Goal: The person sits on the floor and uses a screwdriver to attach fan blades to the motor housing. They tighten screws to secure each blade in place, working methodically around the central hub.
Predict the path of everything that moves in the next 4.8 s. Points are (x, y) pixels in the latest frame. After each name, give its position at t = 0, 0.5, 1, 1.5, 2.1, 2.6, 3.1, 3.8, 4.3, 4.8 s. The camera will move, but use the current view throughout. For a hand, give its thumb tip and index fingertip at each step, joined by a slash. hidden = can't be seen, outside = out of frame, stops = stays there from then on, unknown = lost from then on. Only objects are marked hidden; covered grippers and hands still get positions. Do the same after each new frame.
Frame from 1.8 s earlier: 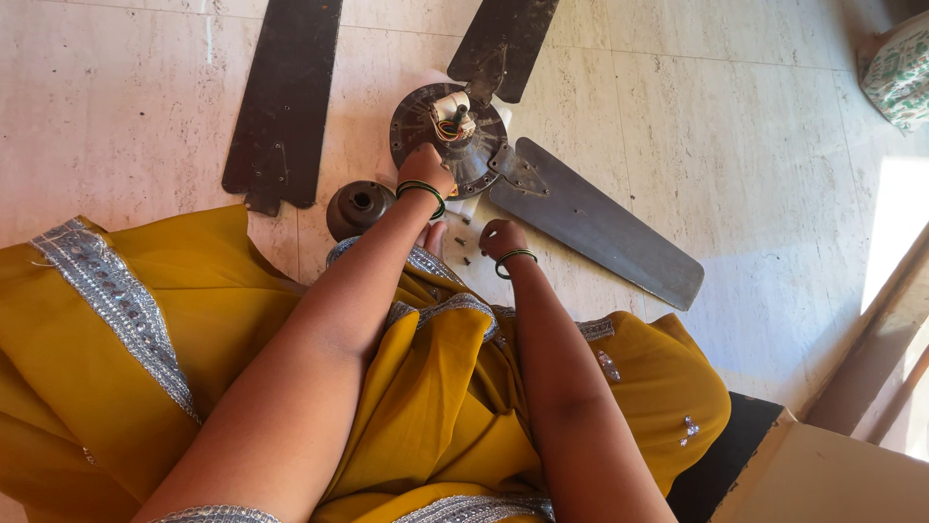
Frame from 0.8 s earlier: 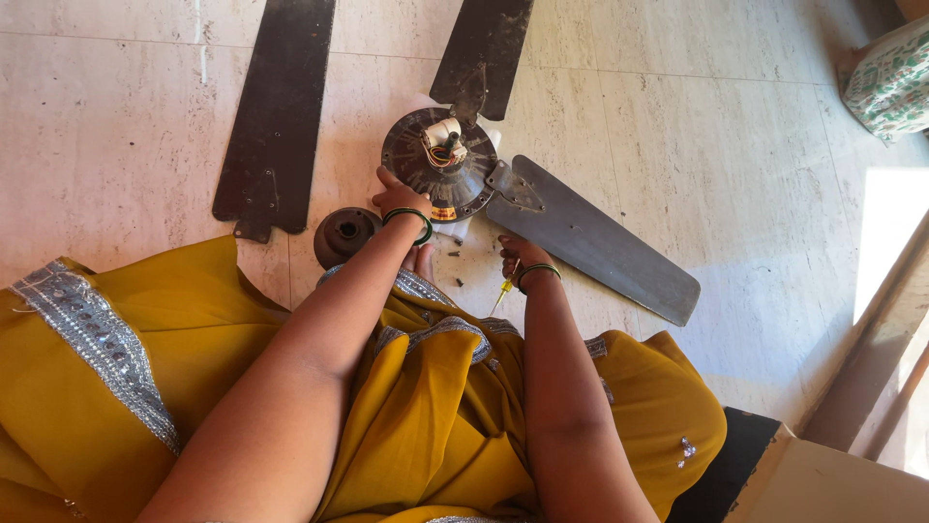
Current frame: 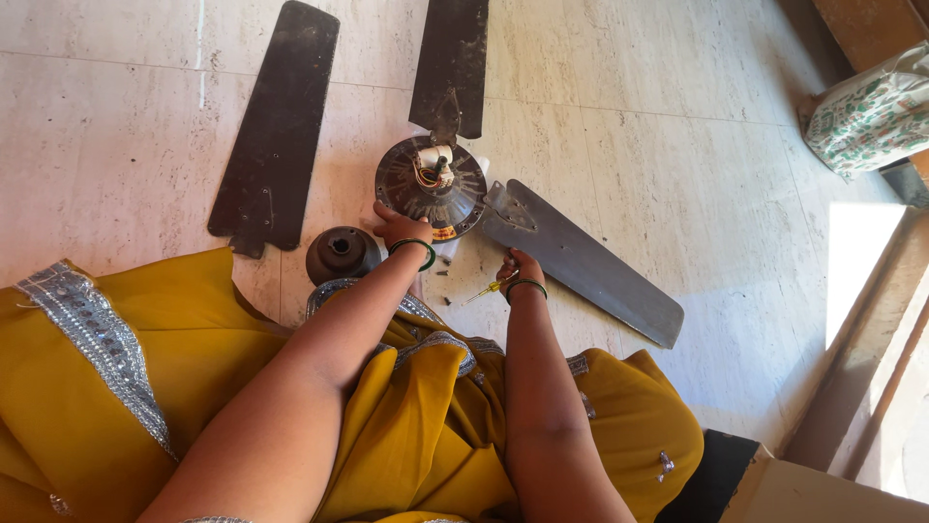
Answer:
dark fan blade with bracket: (581, 264) (592, 284) (601, 282) (589, 272) (580, 280) (585, 282) (587, 278) (586, 279) (583, 283) (575, 288)
yellow-handled screwdriver: (493, 286) (509, 307) (522, 299) (507, 303) (495, 311) (519, 275) (506, 252) (516, 257) (503, 268) hidden
left hand: (425, 222)/(373, 203) (427, 220)/(397, 231) (434, 226)/(403, 234) (442, 231)/(415, 235) (484, 249)/(471, 250) (485, 255)/(480, 246) (492, 254)/(490, 245) (494, 256)/(490, 248) (482, 250)/(482, 250) (472, 245)/(472, 248)
right hand: (514, 249)/(513, 253) (524, 267)/(523, 270) (543, 262)/(541, 264) (523, 263)/(525, 268) (503, 273)/(501, 277) (508, 226)/(511, 227) (502, 207)/(501, 202) (504, 208)/(504, 203) (490, 208)/(494, 204) (490, 212)/(494, 201)

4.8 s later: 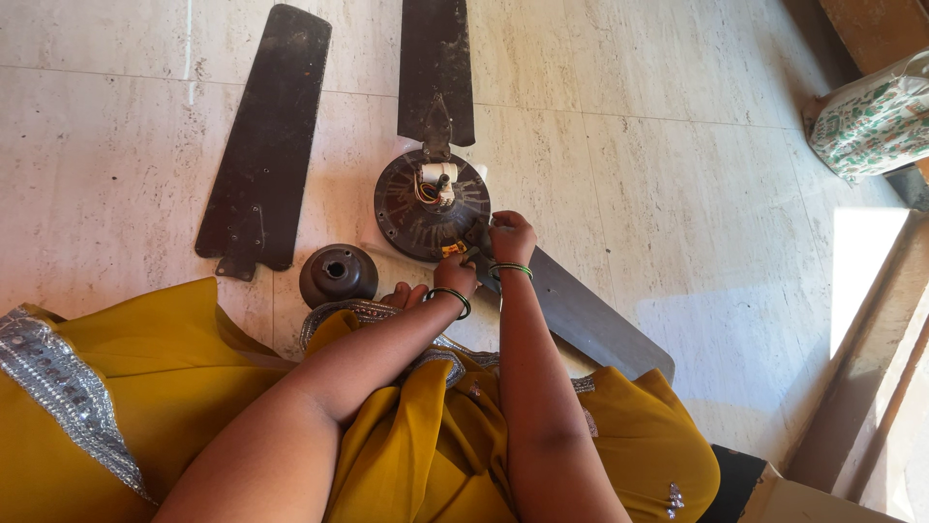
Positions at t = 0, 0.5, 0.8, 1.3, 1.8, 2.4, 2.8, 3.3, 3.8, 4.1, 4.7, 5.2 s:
yellow-handled screwdriver: hidden hidden hidden hidden hidden hidden hidden hidden hidden hidden (520, 242) (524, 206)
left hand: (472, 262)/(472, 264) (471, 263)/(471, 262) (469, 266)/(465, 264) (469, 264)/(475, 234) (472, 271)/(477, 246) (477, 269)/(481, 232) stops
right hand: (491, 228)/(495, 216) (485, 222)/(483, 216) (488, 222)/(483, 217) (489, 222)/(483, 215) (491, 224)/(483, 219) (493, 227)/(486, 219) (497, 228)/(488, 219) (500, 229)/(491, 221) (496, 229)/(488, 218) (499, 231)/(488, 220) (530, 220)/(529, 196) (540, 191)/(549, 185)

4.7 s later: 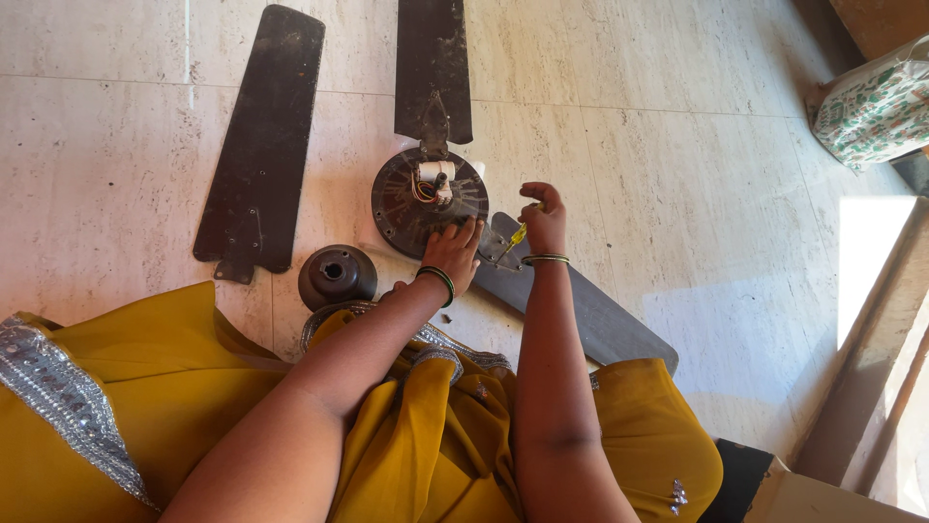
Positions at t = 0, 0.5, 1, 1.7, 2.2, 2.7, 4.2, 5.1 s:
yellow-handled screwdriver: (517, 237) (518, 200) (508, 202) (504, 203) (508, 198) (506, 198) (504, 199) (499, 202)
right hand: (526, 214)/(524, 190) (534, 184)/(543, 178) (518, 187)/(524, 181) (510, 188)/(518, 176) (513, 195)/(516, 169) (514, 192)/(519, 168) (510, 197)/(509, 180) (500, 194)/(513, 183)

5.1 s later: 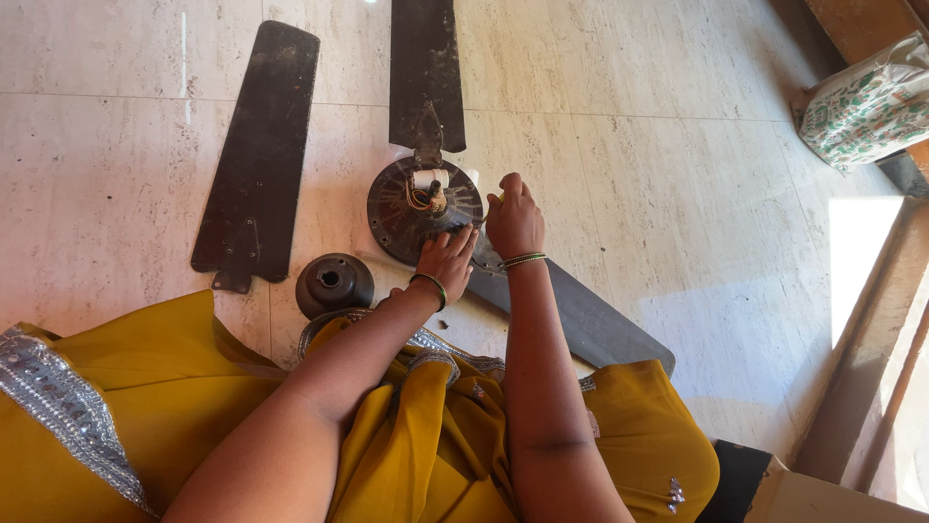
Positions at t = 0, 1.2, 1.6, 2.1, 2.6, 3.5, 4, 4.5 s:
yellow-handled screwdriver: (492, 208) (491, 215) (481, 223) (492, 215) (494, 215) (517, 286) (507, 285) (503, 278)
left hand: (467, 268)/(474, 231) (466, 268)/(470, 228) (471, 248)/(471, 226) (462, 249)/(466, 227) (461, 251)/(466, 228) (459, 260)/(459, 244) (454, 262)/(458, 244) (463, 256)/(458, 248)
right hand: (493, 199)/(505, 188) (503, 200)/(504, 187) (487, 203)/(498, 196) (499, 196)/(512, 190) (501, 196)/(513, 190) (496, 224)/(499, 220) (482, 241)/(487, 238) (480, 228)/(484, 223)

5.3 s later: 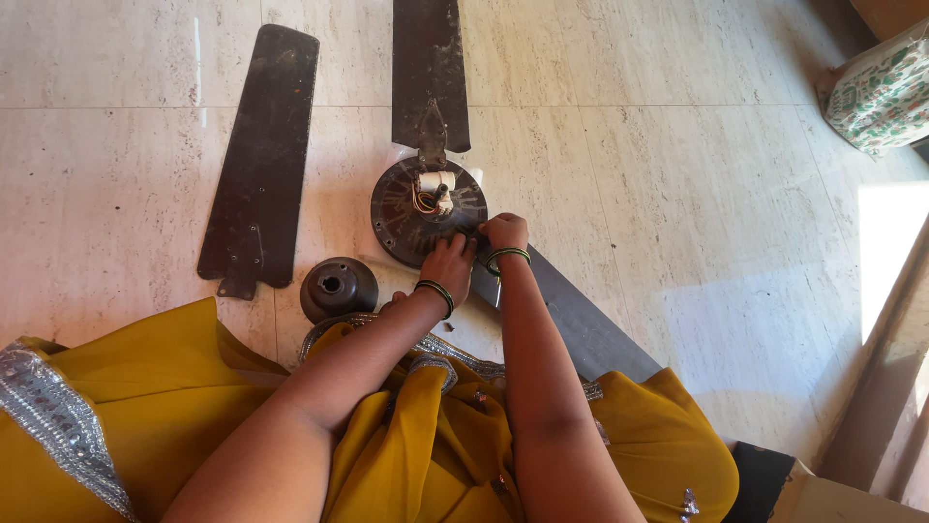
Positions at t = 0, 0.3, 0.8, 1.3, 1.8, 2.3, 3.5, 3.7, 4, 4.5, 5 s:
dark fan blade with bracket: (581, 328) (579, 329) (580, 331) (580, 330) (579, 330) (586, 320) (564, 329) stops
left hand: (462, 267)/(471, 239) (462, 267)/(471, 239) (470, 268)/(473, 236) (471, 267)/(466, 230) (475, 272)/(465, 235) (479, 279)/(465, 239) (471, 273)/(470, 235) stops

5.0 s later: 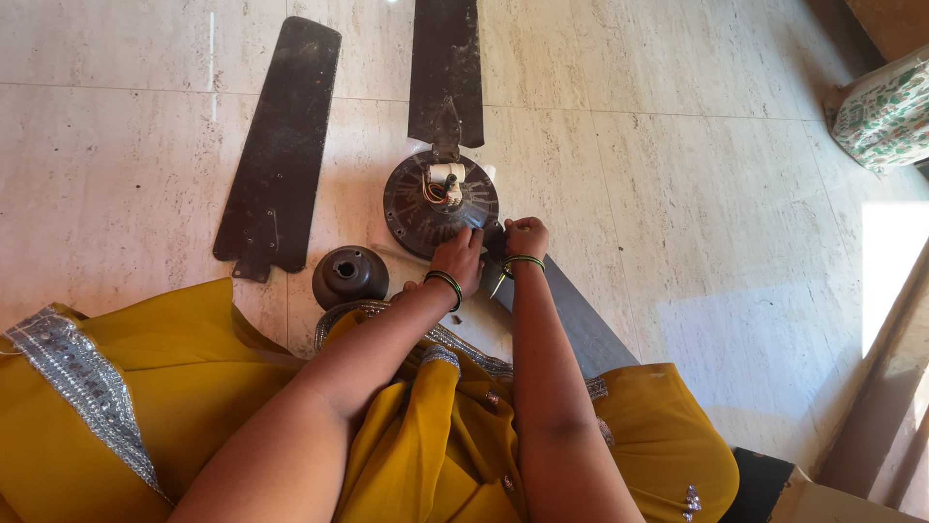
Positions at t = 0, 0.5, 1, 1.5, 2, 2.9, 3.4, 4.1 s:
yellow-handled screwdriver: (505, 272) (506, 264) (514, 267) (515, 271) (524, 271) (509, 268) hidden hidden
left hand: (479, 265)/(478, 231) (479, 262)/(477, 230) (478, 261)/(477, 227) (478, 262)/(476, 228) (482, 259)/(479, 229) (483, 263)/(479, 261) stops
right hand: (506, 220)/(512, 226) (508, 227)/(506, 223) (501, 226)/(501, 220) (498, 227)/(501, 224) (508, 223)/(506, 219) (491, 226)/(491, 219) stops

